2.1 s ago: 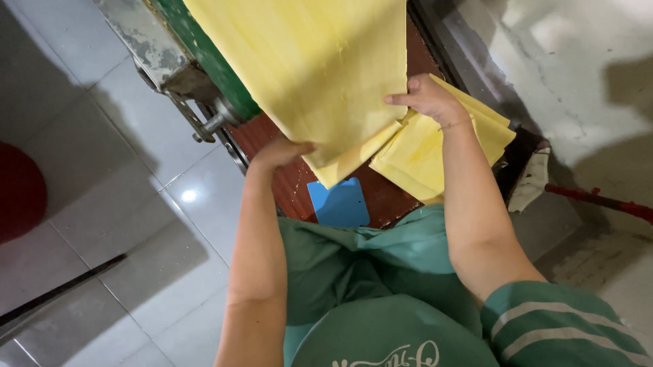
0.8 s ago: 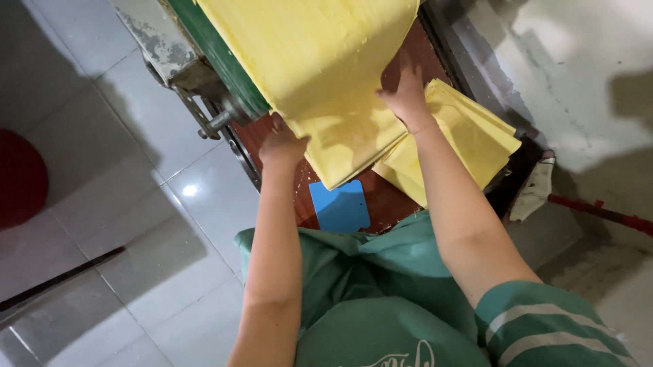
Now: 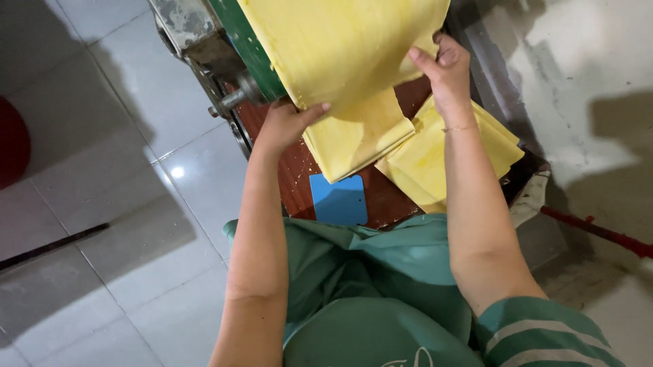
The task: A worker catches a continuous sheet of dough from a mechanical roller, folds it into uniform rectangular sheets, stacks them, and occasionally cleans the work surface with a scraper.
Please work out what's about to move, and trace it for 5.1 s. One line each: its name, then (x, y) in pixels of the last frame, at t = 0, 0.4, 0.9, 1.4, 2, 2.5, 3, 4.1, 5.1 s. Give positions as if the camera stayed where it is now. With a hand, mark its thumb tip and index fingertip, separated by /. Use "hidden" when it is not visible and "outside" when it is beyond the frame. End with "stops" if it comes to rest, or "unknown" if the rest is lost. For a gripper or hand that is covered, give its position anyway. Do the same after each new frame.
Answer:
left hand: (329, 103)/(318, 121) (339, 132)/(328, 130) (329, 143)/(304, 134) (327, 157)/(313, 152) (315, 133)/(279, 104) (325, 102)/(299, 80) (323, 102)/(314, 88) (329, 131)/(309, 123) (339, 162)/(323, 165)
right hand: (412, 47)/(447, 67) (401, 86)/(443, 82) (410, 112)/(418, 107) (389, 130)/(406, 121) (397, 112)/(411, 93) (397, 57)/(436, 6) (413, 47)/(436, 51) (408, 87)/(427, 92) (391, 131)/(408, 119)

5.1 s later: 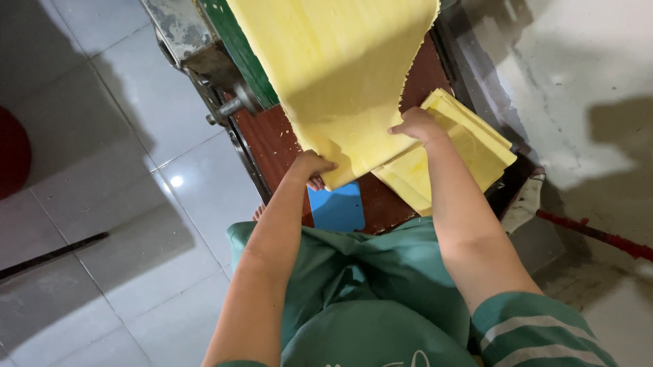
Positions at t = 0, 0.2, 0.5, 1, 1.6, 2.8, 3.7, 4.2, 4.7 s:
left hand: (336, 166)/(320, 169) (332, 168)/(320, 175) (321, 172)/(311, 172) (316, 114)/(296, 94) (324, 108)/(319, 101) (329, 159)/(313, 150) (310, 129)/(276, 109) (321, 101)/(314, 87) (325, 107)/(321, 106)
right hand: (387, 135)/(403, 124) (386, 134)/(402, 125) (392, 127)/(403, 120) (392, 58)/(440, 6) (402, 60)/(404, 41) (393, 126)/(407, 125) (383, 89)/(424, 55) (422, 44)/(441, 67) (404, 67)/(438, 81)

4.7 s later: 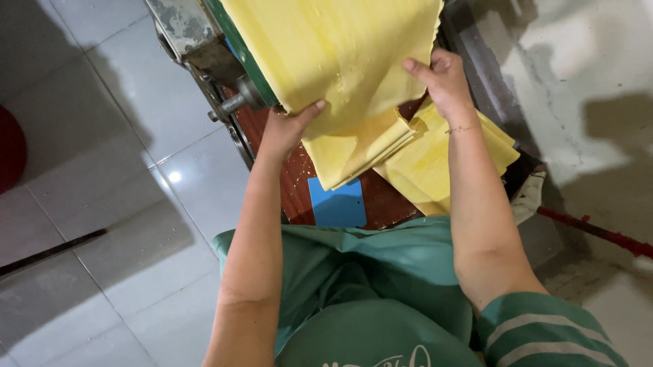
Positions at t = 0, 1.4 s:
yellow dough sheet: (342, 84) (348, 119)
left hand: (324, 102)/(320, 100) (310, 166)/(288, 138)
right hand: (404, 61)/(439, 75) (401, 91)/(411, 94)

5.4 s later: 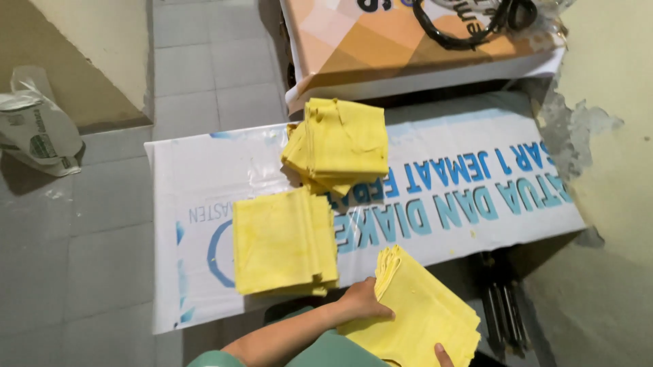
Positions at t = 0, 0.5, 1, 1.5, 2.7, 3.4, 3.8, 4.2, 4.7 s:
yellow dough sheet: (416, 314) (479, 192) (447, 156) (450, 170) stops
left hand: (394, 316)/(378, 294) (462, 195)/(430, 184) (415, 189)/(399, 177) (331, 350)/(315, 345) outside outside outside outside outside
right hand: (434, 327)/(440, 330) (490, 203)/(496, 213) (452, 191)/(464, 183) (438, 282)/(442, 281) (231, 330)/(228, 320) outside outside outside outside

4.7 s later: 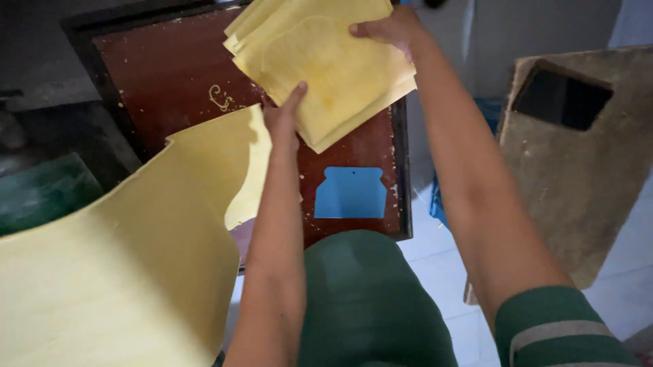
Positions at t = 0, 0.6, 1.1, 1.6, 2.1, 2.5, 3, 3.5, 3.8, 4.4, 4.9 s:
folded yellow dough stack: (321, 66) outside outside outside outside outside outside outside outside hidden hidden
left hand: (304, 87)/(270, 94) outside outside outside outside outside outside outside outside outside outside
right hand: (348, 37)/(362, 24) outside outside outside outside outside outside outside outside outside outside

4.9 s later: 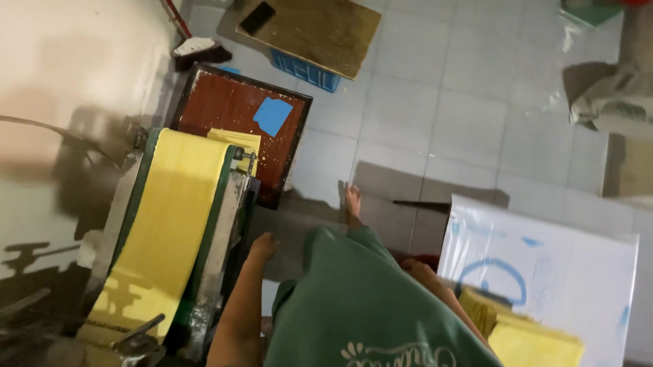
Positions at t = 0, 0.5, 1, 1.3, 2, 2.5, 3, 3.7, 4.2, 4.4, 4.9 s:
long yellow dough sheet: (163, 229) (163, 229) (163, 229) (163, 229) (163, 229) (203, 167) (209, 165) (204, 154) (210, 147) (211, 150) (214, 154)
left hand: (280, 239)/(273, 233) (301, 174)/(296, 202) (255, 104)/(262, 123) (253, 58)/(263, 75) (282, 83)/(287, 91) (259, 144)/(266, 149) (265, 151)/(266, 153) (227, 146)/(236, 146) (242, 146)/(252, 143) (248, 150)/(255, 150) (255, 148)/(264, 150)
right hand: (402, 270)/(402, 264) (398, 157)/(402, 166) (346, 27)/(348, 39) (288, 27)/(293, 36) (249, 62)/(250, 65) (219, 133)/(212, 135) (217, 137)/(214, 139) (179, 134)/(174, 136) (196, 136)/(191, 128) (204, 139)/(202, 137) (212, 138)/(208, 136)

